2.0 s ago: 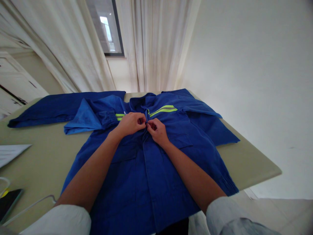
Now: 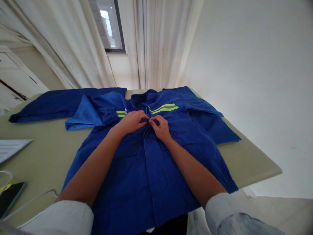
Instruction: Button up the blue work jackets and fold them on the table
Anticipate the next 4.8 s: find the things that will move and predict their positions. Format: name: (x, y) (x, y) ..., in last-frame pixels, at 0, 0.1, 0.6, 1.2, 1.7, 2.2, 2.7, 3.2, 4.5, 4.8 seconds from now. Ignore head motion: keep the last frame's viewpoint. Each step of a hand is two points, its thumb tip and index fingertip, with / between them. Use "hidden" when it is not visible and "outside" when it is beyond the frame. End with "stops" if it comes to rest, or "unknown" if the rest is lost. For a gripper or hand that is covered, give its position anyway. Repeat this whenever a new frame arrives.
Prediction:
left hand: (146, 122)/(148, 121) (147, 122)/(149, 121) (138, 118)/(143, 117) (143, 141)/(145, 140) stops
right hand: (150, 120)/(150, 122) (150, 120)/(150, 123) (155, 117)/(155, 119) (142, 136)/(145, 134) (147, 140)/(144, 137) (149, 140)/(148, 140) (149, 138)/(149, 140) (149, 139)/(148, 139) (148, 138)/(149, 138) (149, 137)/(146, 138)

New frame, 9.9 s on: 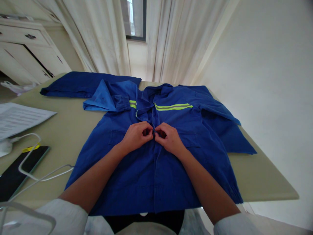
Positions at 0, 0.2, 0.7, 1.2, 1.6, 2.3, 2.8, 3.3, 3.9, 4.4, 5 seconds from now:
blue work jacket with yellow reflective stripes: (155, 136) (155, 136) (154, 136) (154, 136) (154, 136) (155, 135) (155, 136) (154, 136) (155, 135) (156, 134) (156, 129)
left hand: (151, 132)/(152, 133) (151, 132)/(152, 133) (150, 133)/(152, 135) (150, 133)/(152, 135) (150, 134)/(151, 134) (151, 133)/(153, 134) (151, 131)/(152, 133) (151, 133)/(152, 134) (151, 134)/(152, 135) (149, 130)/(148, 128) (150, 134)/(155, 134)
right hand: (156, 134)/(155, 134) (156, 134)/(155, 134) (155, 135)/(153, 136) (154, 134)/(152, 136) (154, 135)/(154, 135) (156, 134)/(153, 137) (154, 132)/(154, 134) (154, 133)/(155, 136) (155, 135)/(153, 137) (166, 125)/(168, 130) (161, 138)/(156, 138)

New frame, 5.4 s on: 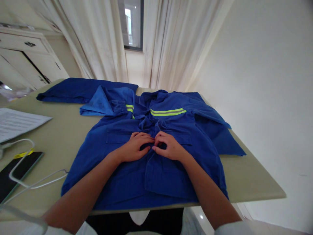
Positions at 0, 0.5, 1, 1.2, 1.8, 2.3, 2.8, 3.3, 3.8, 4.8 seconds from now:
left hand: (149, 148)/(155, 145) (149, 144)/(149, 143) (149, 145)/(150, 143) (148, 148)/(150, 144) (151, 151)/(149, 146) (148, 147)/(147, 146) (148, 145)/(148, 148) (149, 146)/(149, 150) (148, 147)/(150, 144) (149, 145)/(149, 145)
right hand: (152, 150)/(155, 149) (152, 143)/(154, 143) (154, 147)/(154, 146) (154, 147)/(155, 146) (154, 145)/(154, 146) (154, 145)/(152, 145) (153, 147)/(151, 147) (155, 149)/(154, 149) (150, 152)/(152, 140) (152, 147)/(151, 148)

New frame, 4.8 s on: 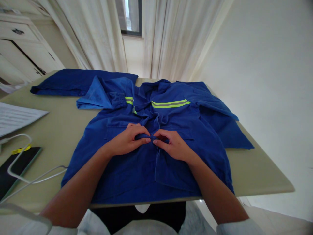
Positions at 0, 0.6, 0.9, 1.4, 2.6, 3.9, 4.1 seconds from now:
blue work jacket with yellow reflective stripes: (154, 127) (154, 128) (152, 129) (152, 139) (152, 128) (154, 129) (154, 129)
left hand: (150, 139)/(150, 139) (149, 149)/(148, 155) (147, 130)/(149, 132) (114, 214)/(121, 181) (145, 130)/(145, 131) (147, 128)/(151, 128) (148, 128)/(152, 127)
right hand: (153, 142)/(152, 142) (156, 131)/(161, 130) (150, 136)/(153, 123) (179, 218)/(173, 179) (152, 136)/(154, 136) (156, 127)/(156, 125) (156, 127)/(156, 125)

